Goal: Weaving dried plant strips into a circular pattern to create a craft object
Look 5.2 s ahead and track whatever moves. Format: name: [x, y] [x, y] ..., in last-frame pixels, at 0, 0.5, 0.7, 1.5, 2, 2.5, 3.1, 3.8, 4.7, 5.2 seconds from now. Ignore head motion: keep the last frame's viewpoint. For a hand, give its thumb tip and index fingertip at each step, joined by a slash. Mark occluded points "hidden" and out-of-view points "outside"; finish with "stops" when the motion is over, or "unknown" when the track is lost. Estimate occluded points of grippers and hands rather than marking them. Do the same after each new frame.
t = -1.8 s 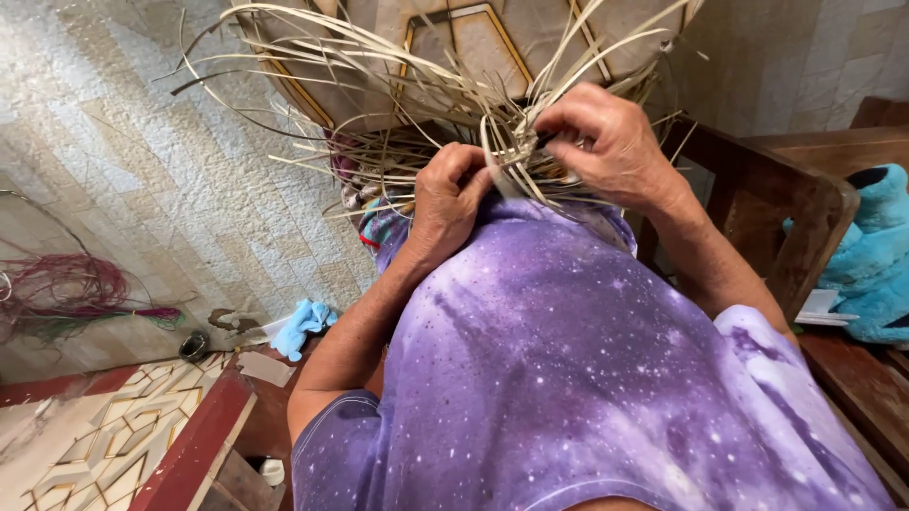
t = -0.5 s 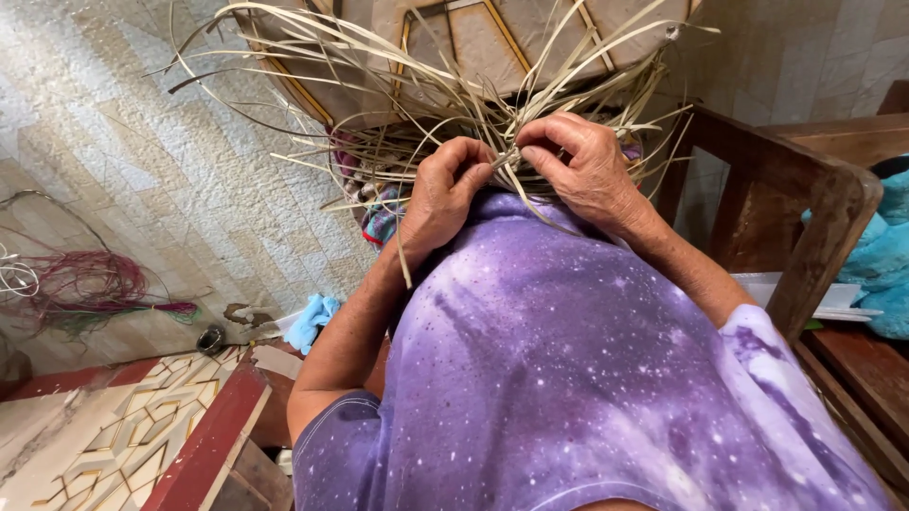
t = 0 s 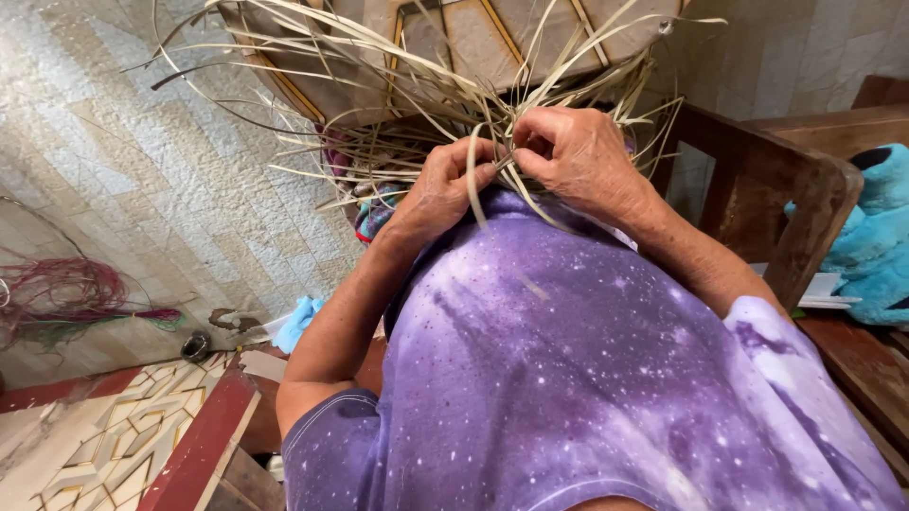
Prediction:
left hand: [503, 165]/[512, 158] [494, 167]/[495, 158] [497, 167]/[490, 167] [488, 167]/[486, 170] [489, 165]/[485, 172] [491, 164]/[490, 168] [495, 151]/[497, 150] stops
right hand: [514, 156]/[516, 148] [518, 155]/[513, 141] [521, 154]/[514, 142] [537, 133]/[524, 128] [519, 151]/[517, 158] [519, 134]/[520, 140] [494, 126]/[514, 150] [506, 184]/[502, 180] [514, 171]/[512, 162] [525, 148]/[498, 131]

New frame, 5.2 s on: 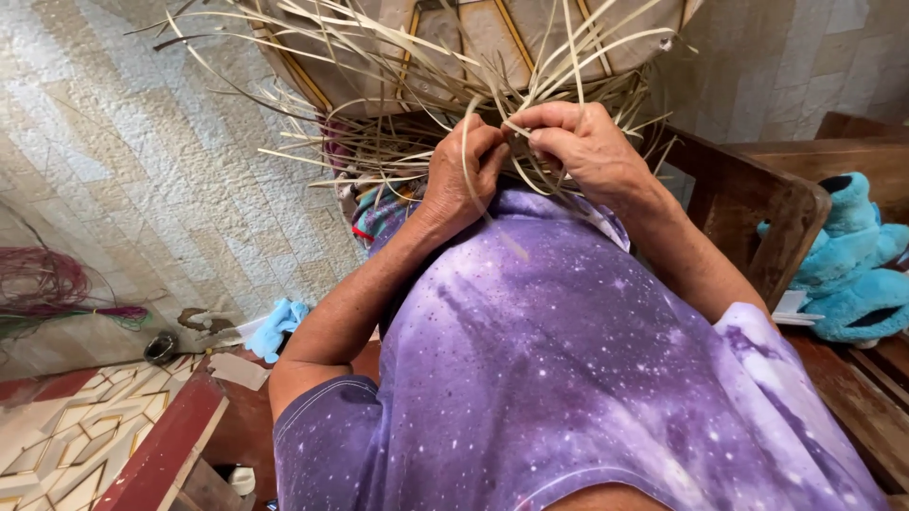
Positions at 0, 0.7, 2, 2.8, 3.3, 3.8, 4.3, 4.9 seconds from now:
woven dried plant strip craft piece: [511, 125] [506, 125] [520, 134] [519, 134] [509, 130] [519, 128] [533, 57] [541, 68]
left hand: [509, 147]/[504, 145] [509, 148]/[507, 153] [515, 148]/[510, 152] [508, 150]/[495, 161] [509, 151]/[497, 163] [512, 148]/[503, 154] [530, 64]/[517, 69] [536, 107]/[527, 109]
right hand: [534, 144]/[508, 127] [516, 132]/[507, 124] [541, 173]/[522, 159] [537, 132]/[525, 129] [513, 126]/[527, 128] [569, 186]/[571, 191] [575, 221]/[543, 212] outside/[796, 222]

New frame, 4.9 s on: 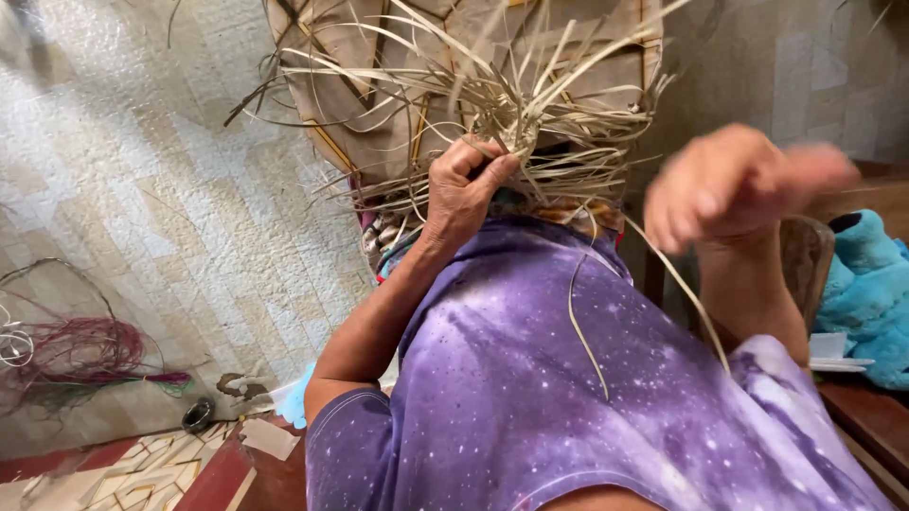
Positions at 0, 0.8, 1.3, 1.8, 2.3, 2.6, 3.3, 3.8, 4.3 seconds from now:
woven dried plant strip craft piece: [514, 128] [509, 136] [515, 137] [511, 138] [510, 137] [508, 136] [505, 142] [505, 145] [515, 143]
left hand: [513, 156]/[508, 159] [527, 162]/[512, 149] [539, 168]/[519, 169] [518, 169]/[506, 167] [499, 165]/[497, 164] [506, 164]/[496, 160] [511, 177]/[513, 170] [510, 172]/[514, 167] [521, 175]/[521, 173]
right hand: [849, 165]/[705, 215] [520, 172]/[511, 142] [512, 189]/[521, 143] [518, 175]/[541, 163] [510, 172]/[540, 163] [508, 172]/[540, 162] [521, 164]/[520, 161] [518, 197]/[522, 194] [549, 200]/[538, 198]

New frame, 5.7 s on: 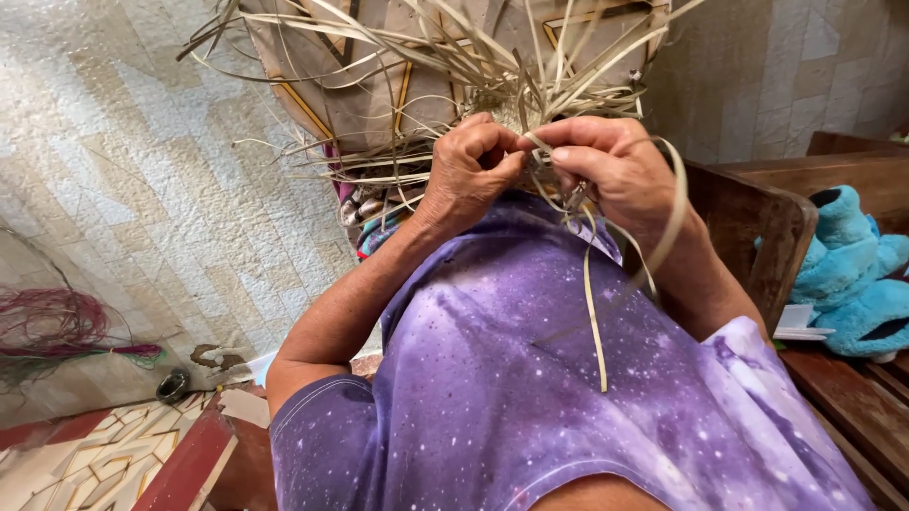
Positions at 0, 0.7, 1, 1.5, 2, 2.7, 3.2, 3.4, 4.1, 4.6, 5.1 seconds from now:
woven dried plant strip craft piece: [514, 116] [507, 114] [513, 115] [513, 115] [515, 116] [512, 117] [509, 118] [508, 117] [503, 115] [512, 86] [512, 110]
left hand: [526, 154]/[521, 152] [531, 162]/[532, 165] [525, 149]/[531, 152] [523, 144]/[518, 152] [520, 144]/[517, 149] [520, 146]/[507, 160] [516, 150]/[503, 159] [515, 152]/[516, 145] [502, 137]/[492, 154] [520, 107]/[518, 116] [516, 129]/[505, 142]
right hand: [555, 161]/[529, 137] [538, 117]/[542, 123] [532, 141]/[527, 119] [525, 173]/[527, 167] [537, 179]/[540, 169] [542, 140]/[518, 112] [526, 132]/[520, 121] [521, 130]/[513, 115] [509, 154]/[519, 154] outside/[891, 248] [504, 171]/[518, 181]

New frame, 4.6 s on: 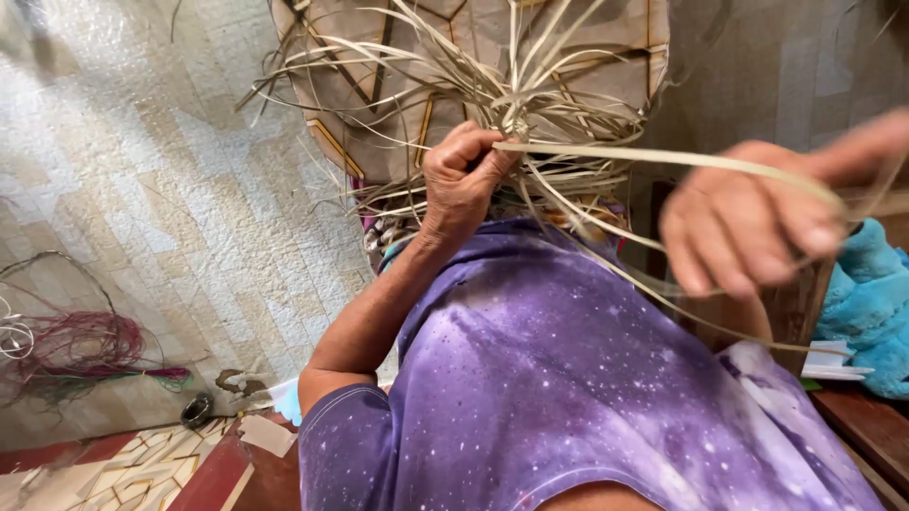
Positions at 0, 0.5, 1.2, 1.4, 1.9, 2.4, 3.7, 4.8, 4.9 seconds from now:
woven dried plant strip craft piece: [513, 125] [515, 146] [506, 147] [499, 150] [502, 150] [502, 154] [484, 137] [453, 125] [456, 131]
left hand: [520, 142]/[519, 151] [518, 162]/[509, 173] [425, 131]/[403, 165] [453, 146]/[453, 143] [495, 168]/[495, 166] [494, 159]/[496, 146] [488, 164]/[479, 172] [457, 161]/[453, 170] [456, 157]/[453, 169]
right hand: [902, 139]/[832, 258] [510, 200]/[523, 209] [513, 180]/[540, 205] [508, 181]/[538, 206] [493, 182]/[524, 205] [496, 186]/[531, 208] [483, 181]/[492, 178] unknown

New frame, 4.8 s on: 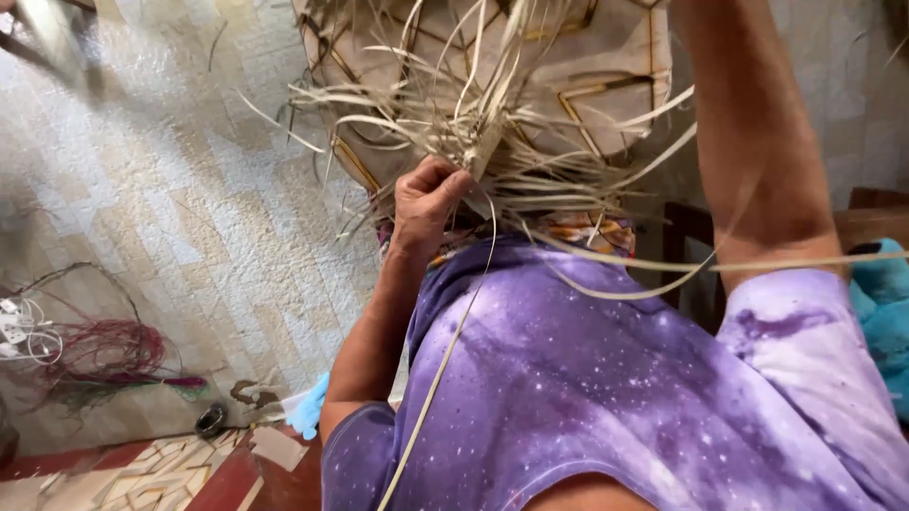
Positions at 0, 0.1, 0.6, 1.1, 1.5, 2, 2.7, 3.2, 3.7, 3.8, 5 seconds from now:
woven dried plant strip craft piece: [469, 145] [471, 150] [499, 142] [484, 158] [488, 159] [496, 158] [480, 162] [478, 164] [477, 166] [475, 167] [480, 144]
left hand: [472, 178]/[467, 186] [471, 175]/[468, 186] [507, 161]/[500, 167] [496, 187]/[494, 160] [488, 189]/[476, 154] [507, 190]/[497, 155] [398, 180]/[357, 162] [488, 184]/[469, 167] [487, 183]/[465, 191] [483, 184]/[464, 191] [492, 166]/[491, 183]

